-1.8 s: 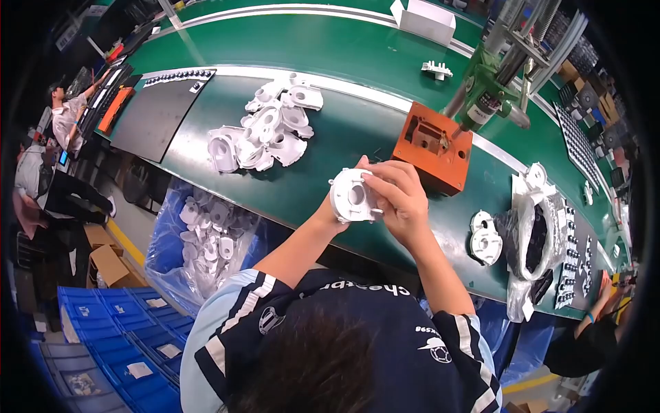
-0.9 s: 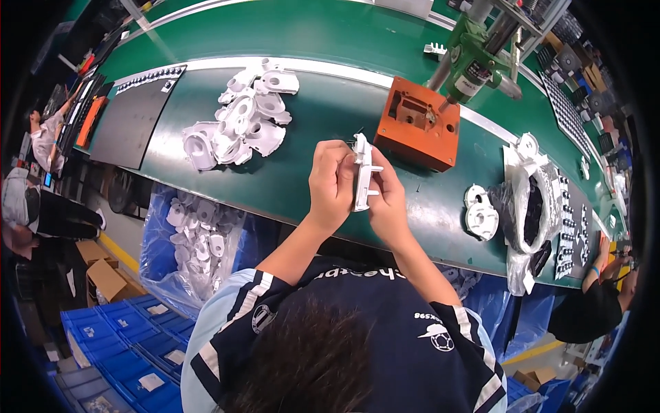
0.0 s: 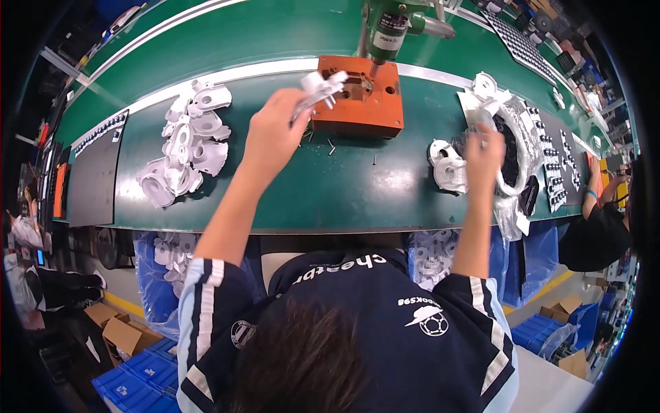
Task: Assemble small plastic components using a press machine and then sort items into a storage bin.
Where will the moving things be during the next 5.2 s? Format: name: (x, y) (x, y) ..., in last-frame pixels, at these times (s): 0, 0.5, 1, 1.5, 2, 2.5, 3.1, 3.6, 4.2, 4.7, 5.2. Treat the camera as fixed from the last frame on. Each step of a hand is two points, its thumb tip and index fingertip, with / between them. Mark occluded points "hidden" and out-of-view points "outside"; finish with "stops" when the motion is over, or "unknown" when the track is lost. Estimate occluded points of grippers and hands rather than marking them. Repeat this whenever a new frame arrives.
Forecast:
white plastic housing with round socket: (316, 95) (351, 80) (349, 84) (340, 88) (355, 78) (342, 78) (348, 84) (348, 84) (347, 82) stops
small metal pin: (374, 159) (374, 159) (374, 159) (374, 159) (374, 159) (374, 159) (374, 156) (392, 132) (375, 81) (372, 84) hidden
left hand: (306, 106)/(298, 98) (363, 95)/(365, 88) (360, 97)/(361, 89) (375, 121)/(361, 94) (366, 127)/(350, 99) (368, 126)/(352, 96) stops
right hand: (474, 134)/(480, 122) (506, 144)/(508, 143) (507, 151)/(507, 143) (509, 133)/(512, 129) (379, 84)/(378, 80) (373, 97)/(370, 88) (383, 171)/(377, 160) (395, 138)/(396, 132) (378, 80)/(379, 78) (374, 86)/(377, 74) outside

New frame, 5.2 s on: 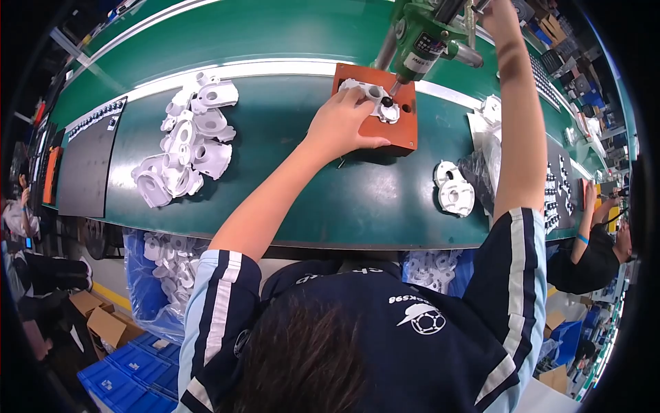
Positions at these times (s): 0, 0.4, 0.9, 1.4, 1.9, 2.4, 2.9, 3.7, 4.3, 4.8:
white plastic housing with round socket: (370, 100) (372, 100) (390, 108) (412, 111) (282, 50) (283, 64) stops
white plastic cover with pegs: hidden hidden hidden (400, 117) (288, 45) (254, 47) stops
white plastic housing with round socket: (184, 140) (184, 140) (184, 140) (184, 140) (184, 140) (184, 140) (187, 126) (299, 133) (362, 154) (377, 119)
white plastic cover with pegs: (456, 196) (456, 196) (456, 196) (456, 196) (451, 195) (454, 166) (367, 165) (338, 165) (364, 156) (383, 126)
press lever with red knob: (471, 19) (506, 32) (562, 125) hidden hidden hidden outside hidden hidden hidden
left hand: (383, 140)/(368, 106) (382, 140)/(367, 107) (369, 105)/(362, 75) (360, 90)/(367, 76) (302, 50)/(292, 43) (195, 159)/(177, 144) (186, 119)/(185, 112) (294, 138)/(291, 118) (358, 183)/(351, 148) (369, 141)/(367, 130)
right hand: outside (473, 106)/(494, 98) (585, 84)/(547, 79) (487, 126)/(490, 109) (453, 211)/(452, 183) (450, 176)/(466, 149) (370, 182)/(388, 136) (343, 176)/(351, 131) (366, 163)/(379, 127) (485, 148)/(488, 137)

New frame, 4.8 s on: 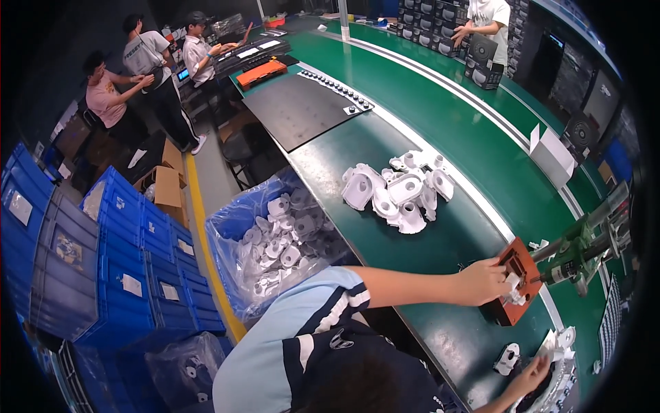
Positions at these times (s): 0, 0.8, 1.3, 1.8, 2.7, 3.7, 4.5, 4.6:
white plastic housing with round socket: (511, 288) (521, 277) (520, 276) stops
small black plastic insert: hidden hidden hidden (535, 295) (524, 285) stops
small metal pin: hidden hidden hidden hidden hidden (465, 294) (524, 284) (523, 283)
left hand: (494, 298)/(500, 290) (508, 282)/(512, 281) (508, 283)/(510, 283) (509, 281)/(514, 277) (493, 305)/(509, 280) (504, 270)/(506, 270) stops
right hand: (541, 359)/(548, 353) (538, 390)/(539, 391) (549, 384)/(553, 382) (537, 299)/(537, 295) (523, 288)/(526, 288) (459, 306)/(461, 299) (528, 290)/(526, 289) (527, 287)/(526, 285)

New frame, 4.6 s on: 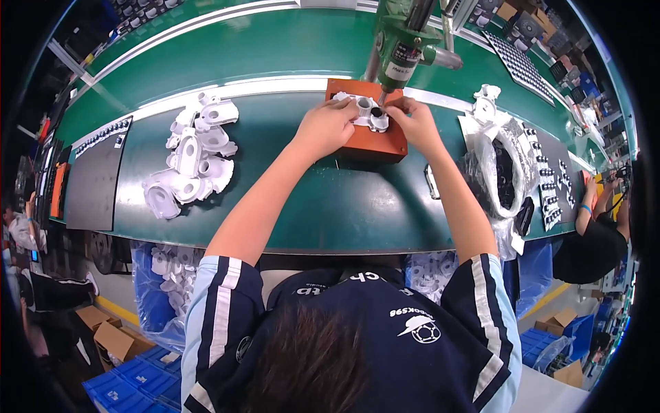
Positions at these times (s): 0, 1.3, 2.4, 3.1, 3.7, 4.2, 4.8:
press lever with red knob: hidden hidden hidden hidden (504, 28) (487, 117) (451, 18)
small black plastic insert: (376, 112) (376, 112) (376, 112) (376, 112) (376, 112) (376, 112) (372, 94)
left hand: (346, 121)/(353, 113) (359, 123)/(364, 114) (363, 122)/(365, 114) (363, 124)/(363, 115) (354, 127)/(354, 115) (355, 121)/(354, 106) (364, 104)/(352, 88)
right hand: (390, 108)/(388, 108) (390, 116)/(388, 105) (386, 127)/(387, 108) (472, 45)/(467, 36) (560, 26)/(535, 25) (482, 200)/(488, 192) (468, 22)/(463, 15)

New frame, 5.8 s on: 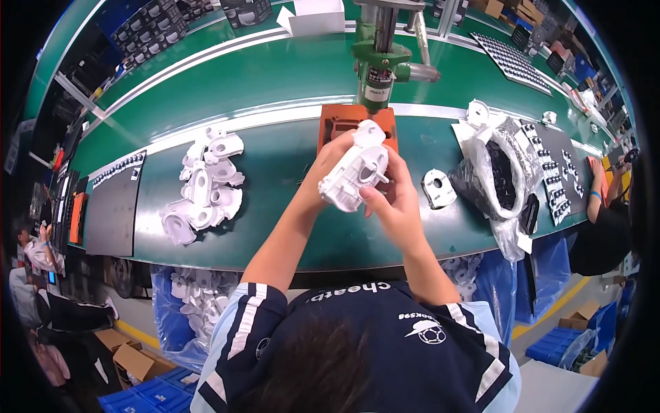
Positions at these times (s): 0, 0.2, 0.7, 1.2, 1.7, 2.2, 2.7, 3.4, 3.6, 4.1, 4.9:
white plastic housing with round socket: (355, 163) (342, 176) (333, 194) (310, 254) (313, 264) (333, 259) (339, 258) (330, 244) (339, 257) (319, 232) (309, 231)
white plastic cover with pegs: (357, 172) (341, 189) (329, 206) (311, 258) (314, 266) (334, 261) (342, 256) (334, 242) (345, 255) (378, 212) (366, 214)
left hand: (366, 151)/(372, 149) (358, 168)/(364, 155) (341, 181)/(354, 178) (297, 237)/(301, 243) (296, 247)/(301, 255) (318, 244)/(320, 255) (328, 245)/(328, 253) (323, 223)/(324, 234) (332, 239)/(331, 252) (305, 215)/(313, 216) (294, 212)/(304, 206)
right hand: (363, 187)/(375, 147) (354, 197)/(366, 157) (352, 208)/(359, 175) (308, 263)/(305, 239) (311, 272)/(308, 255) (334, 278)/(330, 254) (337, 275)/(338, 244) (328, 258)/(331, 224) (344, 274)/(342, 242) (378, 219)/(368, 202) (376, 196)/(364, 191)

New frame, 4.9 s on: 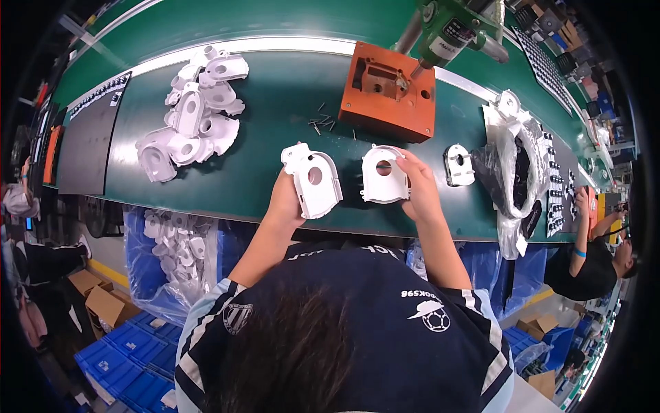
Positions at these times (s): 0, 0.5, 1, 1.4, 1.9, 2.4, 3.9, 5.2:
white plastic housing with round socket: (313, 181) (305, 177) (322, 196) (363, 215) (385, 222) (371, 193) (404, 175) (285, 172)
white plastic cover with pegs: (385, 174) (385, 164) (388, 166) (388, 166) (388, 166) (388, 166) hidden (288, 187)
small metal pin: hidden hidden hidden (313, 146) (272, 69) (282, 95) stops
left hand: (300, 156)/(312, 151) (287, 152)/(302, 150) (312, 169)/(312, 176) (308, 138)/(304, 152) (277, 75)/(275, 76) (352, 188)/(350, 200) (395, 200)/(387, 186) (277, 189)/(269, 175)
right hand: (398, 157)/(383, 147) (400, 151)/(404, 139) (325, 181)/(319, 165) (370, 197)/(363, 182) (396, 210)/(393, 194) (390, 190)/(385, 170) (393, 179)/(404, 158) (332, 128)/(339, 127)

